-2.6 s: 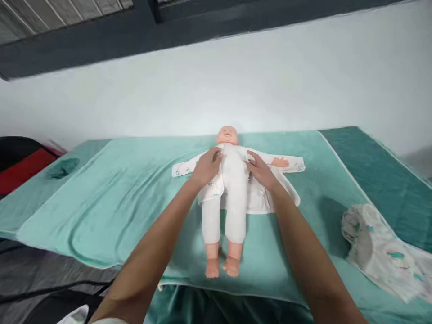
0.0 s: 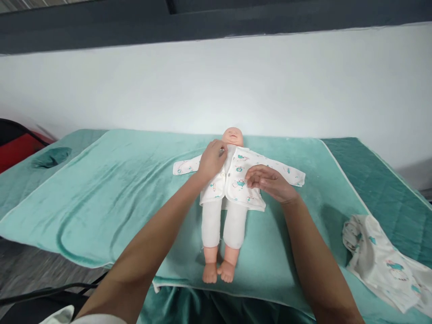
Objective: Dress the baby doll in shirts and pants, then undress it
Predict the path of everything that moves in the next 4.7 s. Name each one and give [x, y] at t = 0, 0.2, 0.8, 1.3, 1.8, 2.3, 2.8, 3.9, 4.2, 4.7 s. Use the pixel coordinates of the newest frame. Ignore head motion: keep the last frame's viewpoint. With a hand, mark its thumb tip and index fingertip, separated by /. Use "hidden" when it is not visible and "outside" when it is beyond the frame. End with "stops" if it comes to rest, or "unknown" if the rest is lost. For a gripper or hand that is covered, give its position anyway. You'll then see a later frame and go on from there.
baby doll: [227, 189] [227, 189] [227, 189] [227, 189] [228, 188] [232, 182] [229, 182] stops
left hand: [224, 152]/[227, 153] [208, 173]/[210, 170] [206, 205]/[209, 202] [197, 206]/[199, 208] [200, 175]/[208, 174] [214, 160]/[222, 160] [211, 159]/[218, 161] [214, 160]/[220, 160] [213, 163]/[218, 163] [209, 193]/[209, 180]
right hand: [259, 181]/[250, 172] [258, 174]/[251, 168] [253, 210]/[258, 201] [259, 209]/[261, 199] [262, 179]/[255, 174] [249, 163]/[245, 161] [258, 159]/[261, 165] [233, 195]/[239, 172] [247, 223]/[251, 201] [337, 256]/[373, 243]

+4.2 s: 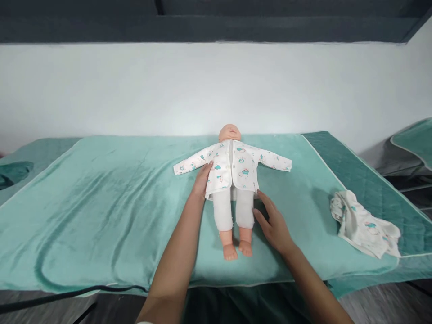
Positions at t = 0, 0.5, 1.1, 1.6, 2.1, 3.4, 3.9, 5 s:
white patterned baby shirt: [232, 166] [232, 166] [232, 166] [232, 167] [235, 168] [234, 182] [212, 224] [212, 224]
white patterned baby pants: [363, 226] [362, 221] [334, 209] [318, 215] [318, 215] [319, 210] [318, 205] [203, 254]
left hand: [215, 161]/[218, 161] [216, 190]/[212, 178] [228, 201]/[218, 184] [210, 186]/[209, 188] [211, 185]/[208, 177] [198, 187]/[199, 181] [212, 208]/[219, 208] [139, 208]/[104, 145]
right hand: [255, 212]/[257, 191] [330, 226]/[354, 210] [339, 213]/[334, 197] [258, 195]/[253, 181] [261, 189]/[256, 175] [309, 227]/[310, 214] [321, 222]/[319, 218] [253, 227]/[218, 225]

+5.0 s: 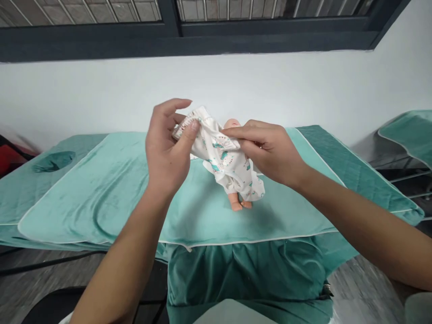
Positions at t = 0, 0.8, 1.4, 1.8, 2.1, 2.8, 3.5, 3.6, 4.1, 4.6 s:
white patterned baby pants: [221, 157] [231, 182] [230, 179] [226, 180] [229, 179] [225, 181] [234, 183] [235, 187] [240, 213] [240, 215]
left hand: [201, 124]/[187, 102] [238, 157]/[236, 151] [240, 175]/[233, 177] [223, 153]/[221, 152] [238, 165]/[237, 166] [229, 169]/[231, 164] [240, 168]/[241, 168] [240, 169]/[240, 170] [239, 201]/[240, 203] [240, 203]/[238, 208]
right hand: [244, 141]/[229, 137] [232, 150]/[237, 152] [239, 138]/[240, 151] [224, 169]/[229, 172] [233, 134]/[233, 145] [232, 136]/[224, 145] [245, 147]/[239, 150] [245, 161]/[240, 162] [250, 201]/[249, 202] [251, 204]/[247, 201]

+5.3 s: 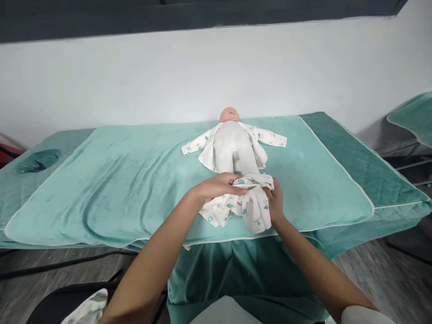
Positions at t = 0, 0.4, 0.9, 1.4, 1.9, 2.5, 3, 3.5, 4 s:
white patterned baby pants: [241, 202] [236, 184] [233, 174] [230, 166] stops
left hand: [249, 193]/[251, 191] [244, 167]/[244, 164] [236, 154]/[235, 151] [222, 146]/[223, 151] [227, 156]/[223, 160] [226, 154]/[226, 154] [225, 155]/[224, 153] [222, 151]/[224, 150] [222, 153]/[223, 153]
right hand: [262, 185]/[262, 185] [258, 164]/[258, 163] [253, 155]/[253, 153] [225, 145]/[237, 150] [232, 139]/[237, 145] [228, 150]/[228, 154] [225, 157]/[225, 156] [231, 147]/[236, 149] [224, 154]/[229, 156]

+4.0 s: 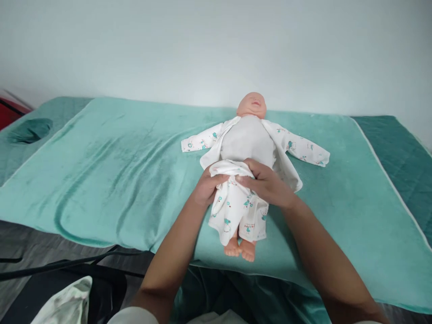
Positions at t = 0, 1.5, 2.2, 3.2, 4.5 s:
white patterned baby pants: [238, 202] [249, 240] [245, 239] [238, 231] [240, 234]
left hand: [232, 175]/[233, 170] [245, 257]/[248, 243] [228, 253]/[230, 251] [209, 217]/[212, 213] [226, 241]/[227, 253]
right hand: [235, 179]/[242, 179] [247, 212]/[241, 214] [242, 221]/[242, 219] [237, 226]/[249, 217] [242, 213]/[249, 211]

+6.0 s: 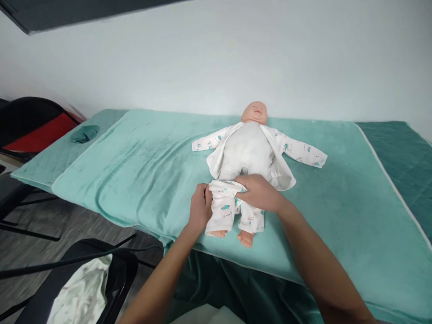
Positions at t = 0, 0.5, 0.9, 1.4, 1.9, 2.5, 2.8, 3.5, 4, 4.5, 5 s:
white patterned baby shirt: [251, 154] [251, 154] [251, 154] [251, 154] [251, 154] [249, 155] [249, 154] [245, 150] [242, 149] [249, 151] [245, 148]
left hand: [210, 188]/[210, 194] [210, 189]/[210, 195] [213, 213]/[213, 221] [212, 200]/[212, 208] [205, 195]/[208, 201] [209, 157]/[211, 155] [222, 144]/[222, 141] [214, 128]/[213, 136] [211, 139]/[211, 142] [210, 139]/[207, 145] [213, 138]/[212, 140]
right hand: [238, 193]/[243, 194] [235, 194]/[235, 192] [232, 201]/[238, 199] [237, 195]/[244, 196] [235, 200]/[236, 194] [285, 158]/[286, 154] [275, 162]/[280, 159] [280, 141]/[284, 145] [275, 147]/[278, 154] [306, 155]/[311, 148] [276, 154]/[274, 151]

